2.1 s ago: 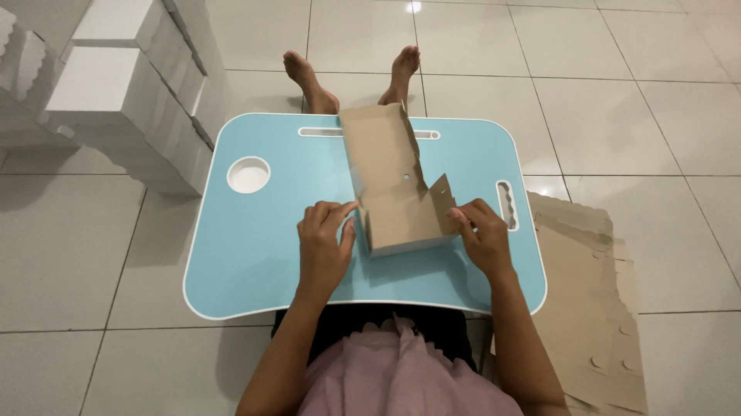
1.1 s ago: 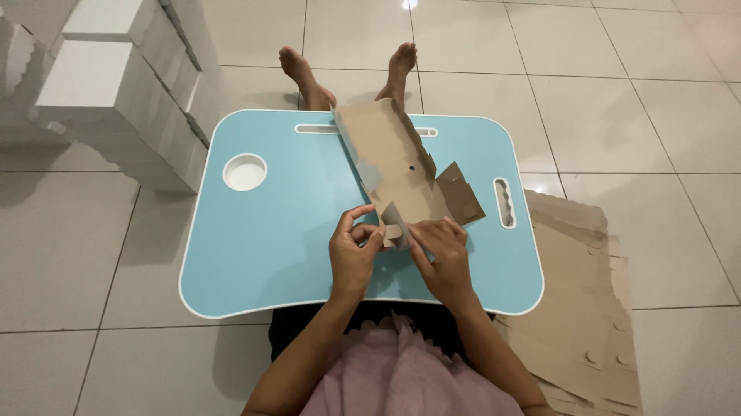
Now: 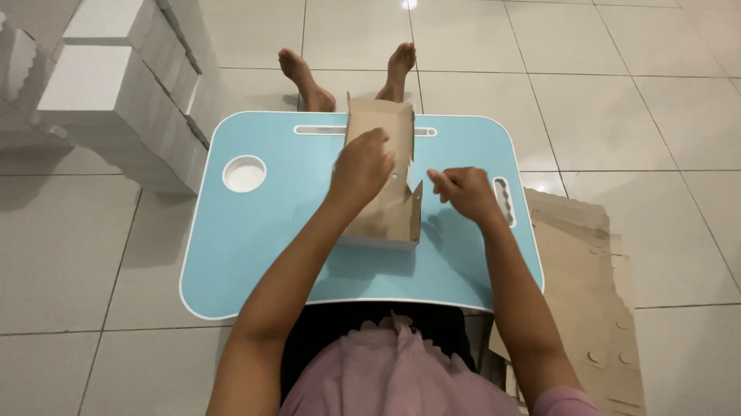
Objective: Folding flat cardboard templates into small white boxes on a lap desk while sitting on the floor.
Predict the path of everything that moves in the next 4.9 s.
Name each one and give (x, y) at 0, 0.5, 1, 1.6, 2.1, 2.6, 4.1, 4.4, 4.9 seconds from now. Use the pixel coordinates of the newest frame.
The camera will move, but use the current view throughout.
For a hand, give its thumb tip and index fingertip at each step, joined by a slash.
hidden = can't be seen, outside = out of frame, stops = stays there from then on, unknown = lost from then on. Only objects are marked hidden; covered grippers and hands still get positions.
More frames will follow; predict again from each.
white cardboard box with scalloped lid: (383, 188) (388, 177) (385, 164) (393, 154) (395, 158) (398, 154) (391, 151) (384, 152) (380, 162)
left hand: (388, 158)/(385, 140) (411, 146)/(416, 146) (411, 163)/(419, 152) (426, 176)/(429, 167) (343, 157)/(338, 152) (358, 170)/(349, 165) (347, 158)/(341, 165) (333, 147)/(340, 145) (344, 150)/(346, 158)
right hand: (429, 172)/(438, 195) (433, 172)/(433, 190) (437, 165)/(431, 172) (429, 167)/(433, 171) (436, 169)/(442, 158) (357, 166)/(362, 161) (355, 179)/(341, 164) (379, 161)/(365, 150) (424, 135)/(414, 123)

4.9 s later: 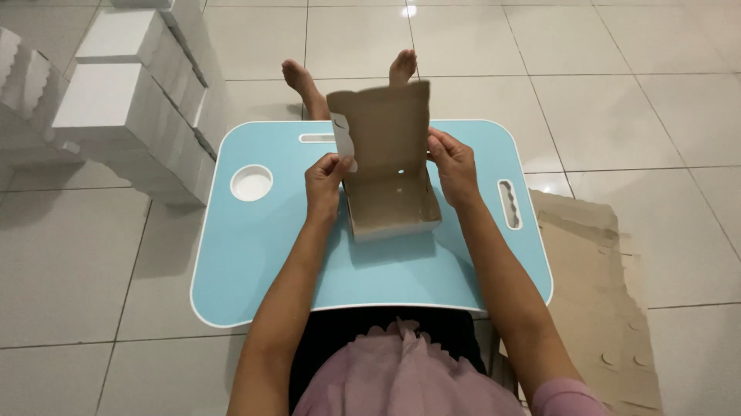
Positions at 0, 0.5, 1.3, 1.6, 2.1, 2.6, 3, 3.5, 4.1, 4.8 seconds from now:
white cardboard box with scalloped lid: (387, 165) (389, 179) (391, 176) (379, 175) (377, 174) (372, 173) (370, 173) (369, 173) (386, 173) (414, 178)
left hand: (351, 155)/(353, 163) (358, 161)/(356, 170) (434, 139)/(432, 135) (428, 144)/(431, 134) (425, 154)/(424, 143) (422, 155)/(420, 148) (416, 156)/(417, 153) (419, 155)/(420, 153) (367, 150)/(375, 132) (396, 160)/(382, 156)
right hand: (429, 138)/(419, 126) (422, 149)/(431, 142) (422, 154)/(437, 136) (435, 154)/(439, 144) (436, 152)/(432, 148) (431, 154)/(427, 150) (429, 154)/(425, 150) (422, 158)/(422, 154) (422, 163)/(436, 129) (381, 170)/(397, 145)

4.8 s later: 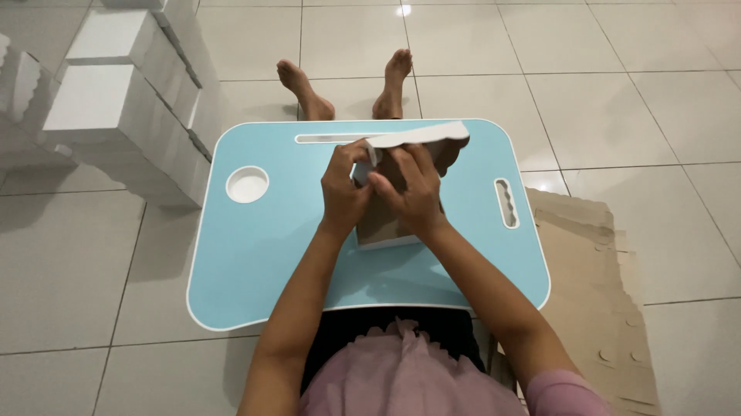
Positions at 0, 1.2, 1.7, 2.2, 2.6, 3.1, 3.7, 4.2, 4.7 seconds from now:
white cardboard box with scalloped lid: (403, 181) (406, 175) (405, 176) (397, 190) (391, 186) (381, 184) stops
left hand: (384, 164)/(370, 160) (366, 160)/(366, 156) (369, 167)/(368, 165) (338, 151)/(339, 162) (334, 148)/(326, 125) (333, 160)/(338, 143) (336, 167)/(343, 151) (333, 159)/(333, 126) (357, 167)/(364, 138)
right hand: (370, 174)/(385, 149) (377, 162)/(375, 162) (370, 171)/(374, 165) (443, 147)/(447, 136) (431, 165)/(431, 170) (419, 152)/(410, 144) (410, 157)/(403, 143) (437, 146)/(434, 115) (393, 180)/(400, 144)

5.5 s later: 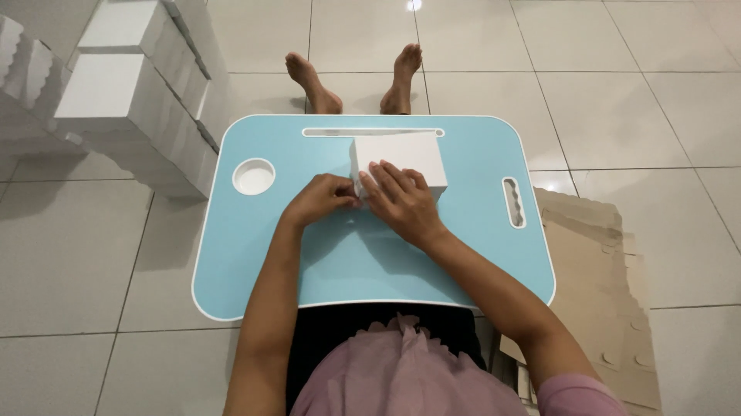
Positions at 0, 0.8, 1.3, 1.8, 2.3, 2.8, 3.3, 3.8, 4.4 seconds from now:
white cardboard box with scalloped lid: (398, 168) (406, 153) (389, 147) (253, 153) (114, 26) (138, 29) outside hidden hidden
flat brown and white cardboard template: (575, 297) (575, 297) (575, 297) (575, 297) (575, 297) (575, 297) (575, 297) (575, 297) (597, 305)
left hand: (353, 204)/(352, 206) (366, 146)/(355, 117) (365, 142)/(342, 123) (234, 158)/(198, 142) (24, 14)/(46, 26) (82, 7)/(79, 33) (297, 147)/(287, 111) (443, 199)/(443, 169) (535, 251)/(542, 222)
right hand: (366, 192)/(358, 172) (432, 141)/(446, 115) (432, 138)/(433, 119) (305, 131)/(294, 112) (262, 169)/(253, 155) (262, 167)/(252, 157) (306, 156)/(301, 139) (457, 168)/(463, 150) (536, 239)/(568, 234)

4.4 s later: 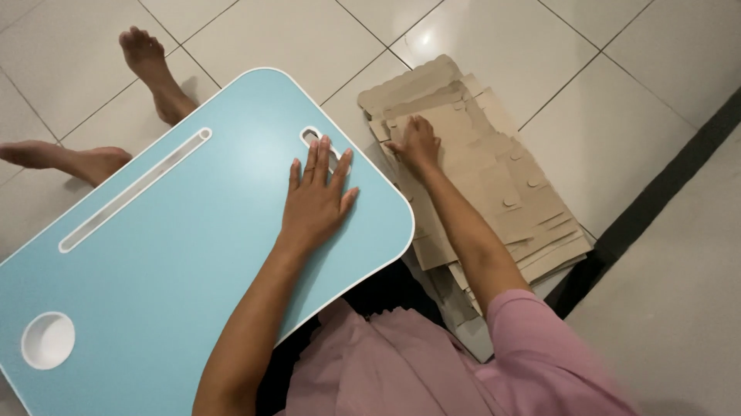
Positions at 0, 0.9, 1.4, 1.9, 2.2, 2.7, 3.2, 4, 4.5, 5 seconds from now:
flat brown and white cardboard template: (449, 183) (450, 169) (478, 173) (485, 169) (483, 168) (461, 172) (460, 171) (461, 167) (491, 143) (250, 211)
flat brown and white cardboard template: hidden hidden (439, 191) (449, 188) (450, 187) (443, 182) (441, 176) (443, 172) (410, 171) (410, 171)
left hand: (356, 188)/(348, 152) (372, 169)/(375, 146) (451, 177)/(459, 184) (441, 176)/(440, 182) (446, 187)/(457, 175) (450, 174)/(455, 177) (441, 181)/(461, 163) (466, 168)/(454, 179) (445, 157)/(449, 150) (168, 213)/(162, 185)
right hand: (386, 145)/(409, 118) (433, 122)/(435, 124) (486, 117)/(482, 122) (505, 114)/(500, 119) (506, 110)/(500, 116) (463, 180)/(473, 178) (471, 168)/(473, 174) (469, 183)/(470, 187) (504, 135)/(515, 151) (197, 271)/(196, 258)

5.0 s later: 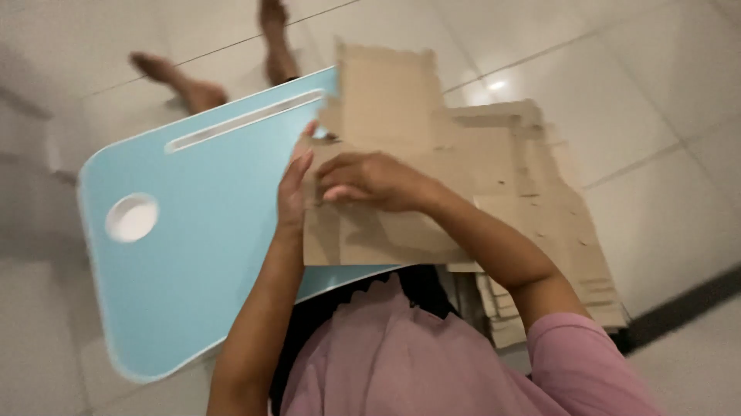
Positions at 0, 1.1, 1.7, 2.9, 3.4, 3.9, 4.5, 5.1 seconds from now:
flat brown and white cardboard template: (388, 168) (276, 192) (283, 185) (294, 182) (293, 209) (286, 185) (285, 171) (287, 173)
left hand: (295, 149)/(294, 125) (298, 290)/(274, 235) (275, 286)/(273, 264) (340, 281)/(305, 229) (272, 304)/(275, 282) (230, 216)/(234, 206) (207, 189)/(215, 186) (241, 200)/(198, 174)
right hand: (327, 199)/(320, 190) (341, 242)/(339, 189) (370, 262)/(357, 229) (321, 287)/(319, 229) (368, 264)/(356, 253) (357, 168)/(358, 163) (344, 160)/(345, 123) (344, 165)/(356, 124)

